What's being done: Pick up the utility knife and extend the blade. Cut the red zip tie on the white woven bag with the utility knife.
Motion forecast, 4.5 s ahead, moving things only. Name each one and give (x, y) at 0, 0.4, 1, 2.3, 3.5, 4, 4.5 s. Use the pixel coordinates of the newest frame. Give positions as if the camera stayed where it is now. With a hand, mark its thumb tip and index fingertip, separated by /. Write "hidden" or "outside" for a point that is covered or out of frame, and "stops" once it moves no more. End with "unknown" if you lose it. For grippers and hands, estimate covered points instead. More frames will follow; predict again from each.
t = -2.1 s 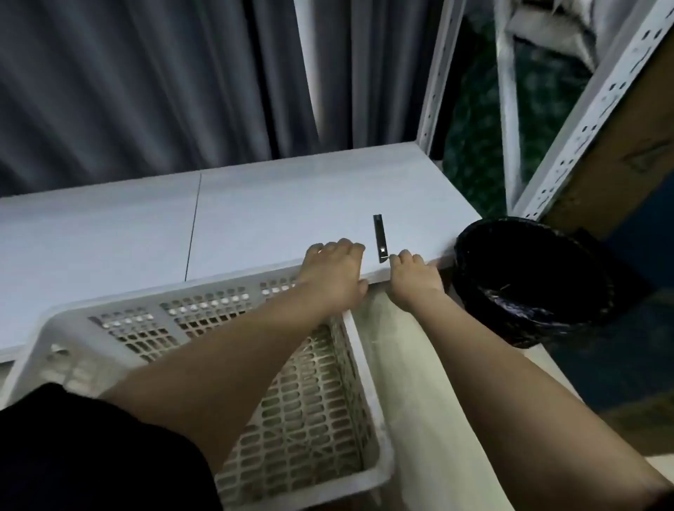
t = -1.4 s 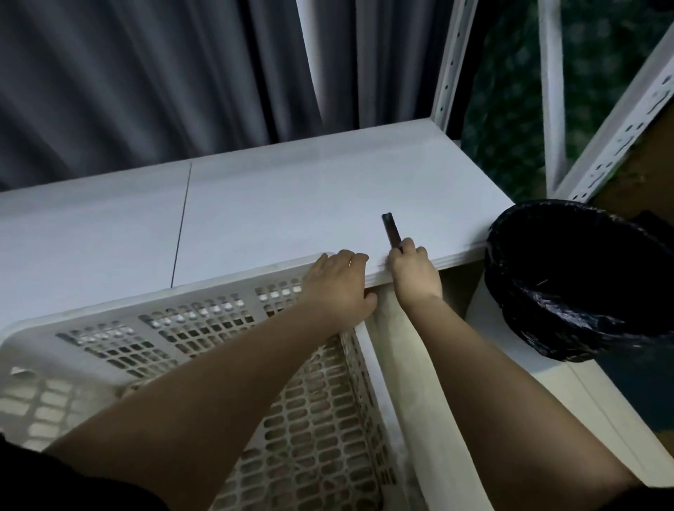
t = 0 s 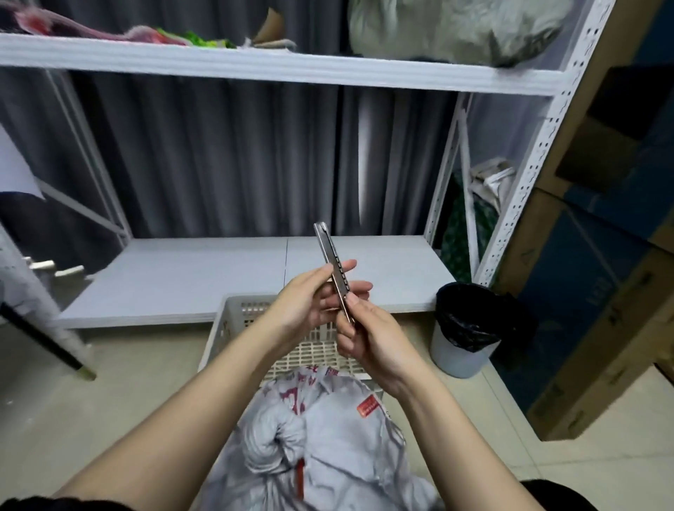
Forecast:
metal utility knife: (336, 274) (303, 318) (304, 355) (325, 381) (326, 381) (390, 381) (307, 393)
red zip tie: (300, 478) (300, 478) (300, 478) (300, 478) (288, 437) (263, 426) (246, 412)
white woven bag with red print: (314, 451) (314, 451) (314, 451) (314, 451) (316, 495) (320, 479) (284, 490)
left hand: (333, 263)/(359, 264) (311, 308)/(328, 315) (304, 313)/(325, 321) (340, 364)/(332, 399) (303, 395)/(287, 389) (289, 396)/(292, 381) (266, 381)/(275, 390)
right hand: (343, 293)/(334, 304) (319, 331)/(307, 344) (316, 358)/(294, 379) (341, 353)/(325, 413) (309, 404)/(323, 389) (372, 352)/(377, 350) (267, 427)/(308, 391)

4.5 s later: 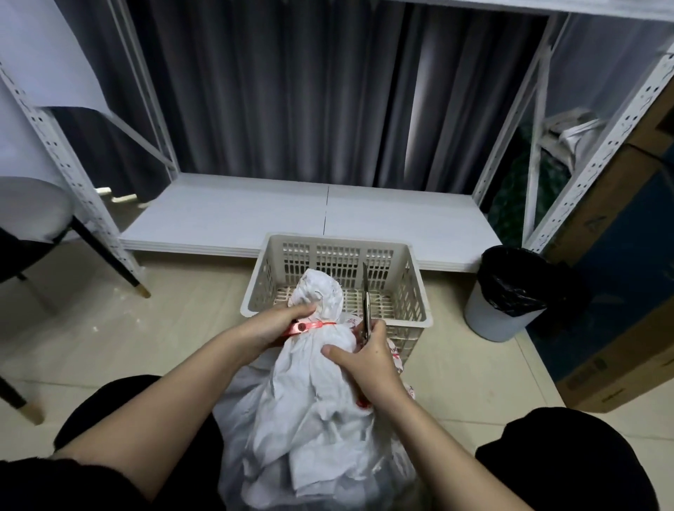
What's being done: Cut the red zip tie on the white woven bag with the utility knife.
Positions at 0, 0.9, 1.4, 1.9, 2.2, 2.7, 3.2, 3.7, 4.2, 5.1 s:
metal utility knife: (366, 318) (347, 327) (371, 326) (350, 366) (354, 366) (352, 376) (348, 378) (345, 378) (341, 379) hidden
red zip tie: (306, 328) (314, 309) (321, 308) (320, 311) (322, 311) (325, 310) (323, 314) (328, 314) (330, 315) (335, 314)
white woven bag with red print: (316, 411) (317, 374) (315, 375) (320, 378) (321, 380) (319, 379) stops
left hand: (321, 307)/(327, 317) (319, 282)/(326, 294) (319, 278)/(323, 287) (323, 279)/(325, 290) (322, 280)/(328, 292) (323, 279)/(330, 286) (326, 290)/(331, 291) (322, 287)/(334, 294) (320, 288)/(326, 289) (326, 287)/(328, 291)
right hand: (320, 347)/(358, 322) (321, 323)/(326, 319) (363, 317)/(357, 331) (349, 363)/(337, 375) (348, 362)/(338, 371) (351, 361)/(334, 369) (348, 368)/(334, 377) (343, 354)/(336, 382) (338, 344)/(343, 377) unknown

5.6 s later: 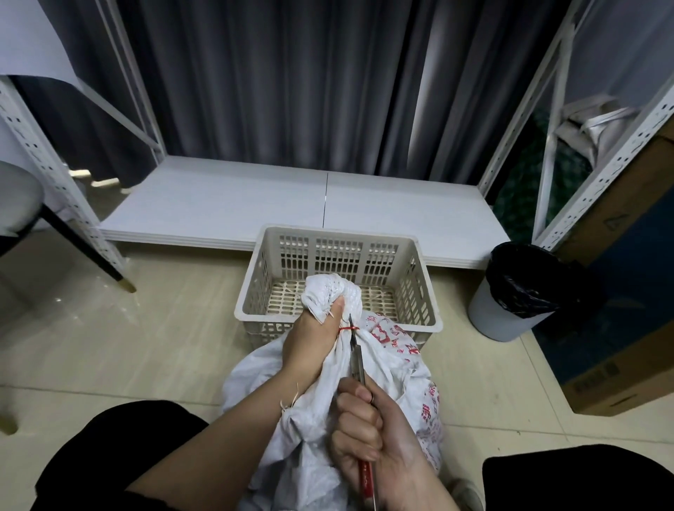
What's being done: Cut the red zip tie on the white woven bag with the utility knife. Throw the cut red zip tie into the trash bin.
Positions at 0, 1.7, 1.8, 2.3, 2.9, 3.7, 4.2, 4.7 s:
metal utility knife: hidden hidden (455, 358) (408, 340) (408, 333) (451, 296) (583, 271) (578, 276)
red zip tie: (348, 328) (319, 316) (327, 319) (341, 332) (296, 335) (386, 252) (548, 257) (555, 266)
white woven bag with red print: (326, 411) (331, 406) (336, 405) (348, 414) (341, 412) (341, 382) (341, 382) hidden
left hand: (337, 295)/(334, 306) (314, 285)/(308, 300) (325, 289)/(321, 306) (378, 304)/(357, 300) (349, 336)/(336, 321) (387, 256)/(397, 259) (543, 253)/(544, 258) (539, 255)/(542, 255)

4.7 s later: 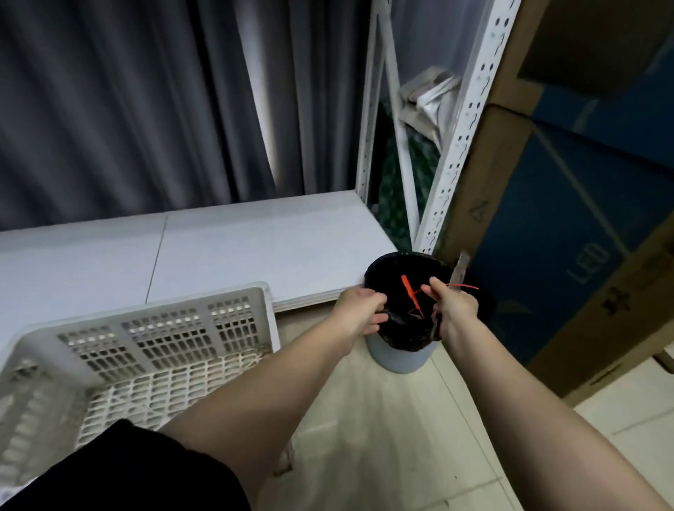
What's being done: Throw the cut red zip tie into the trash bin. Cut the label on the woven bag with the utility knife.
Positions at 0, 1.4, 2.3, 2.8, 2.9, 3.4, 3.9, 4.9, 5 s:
metal utility knife: (448, 301) outside outside outside outside hidden hidden hidden outside
left hand: (384, 295)/(387, 294) outside/(143, 504) outside unknown
right hand: (429, 278)/(434, 283) outside outside outside outside unknown

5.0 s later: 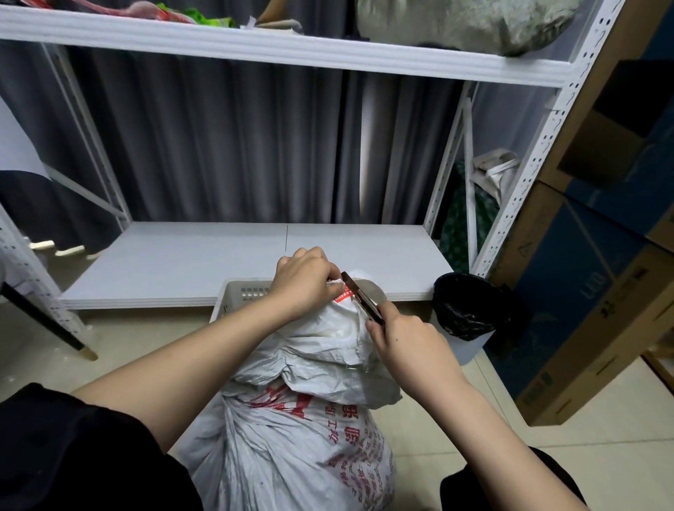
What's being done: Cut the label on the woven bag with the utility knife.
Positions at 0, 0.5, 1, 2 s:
metal utility knife: (376, 314) (375, 315) (381, 325) (434, 314)
white woven bag with red print: (303, 406) (303, 406) (302, 407) (319, 373)
left hand: (348, 278)/(345, 274) (352, 279)/(348, 276) (341, 276)/(337, 275) (424, 301)/(428, 302)
right hand: (367, 312)/(378, 300) (367, 310)/(377, 301) (378, 321)/(387, 321) (426, 301)/(421, 305)

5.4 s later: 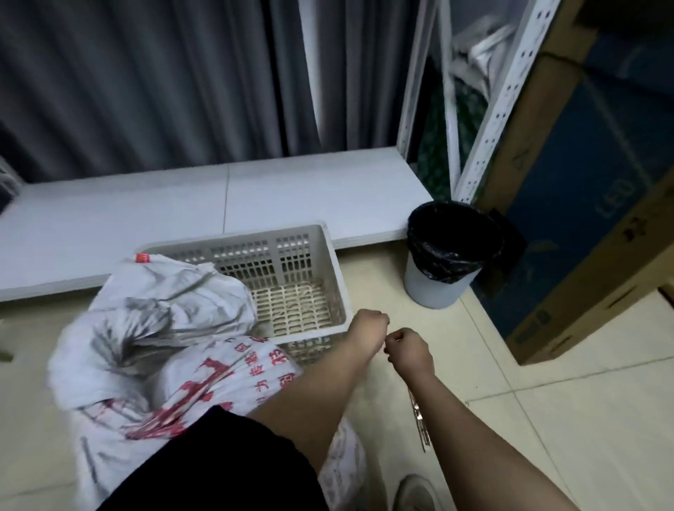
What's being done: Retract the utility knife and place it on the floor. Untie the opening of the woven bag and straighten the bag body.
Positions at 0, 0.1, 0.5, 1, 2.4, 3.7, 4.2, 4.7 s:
white woven bag with red print: (190, 385) (190, 385) outside outside (104, 401) (176, 439) outside outside
right hand: (390, 338)/(384, 342) (368, 326)/(363, 331) (158, 352)/(162, 355) (111, 330)/(153, 295) (172, 198)/(177, 220) (271, 329)/(287, 294) (273, 379)/(304, 349) outside/(281, 490)

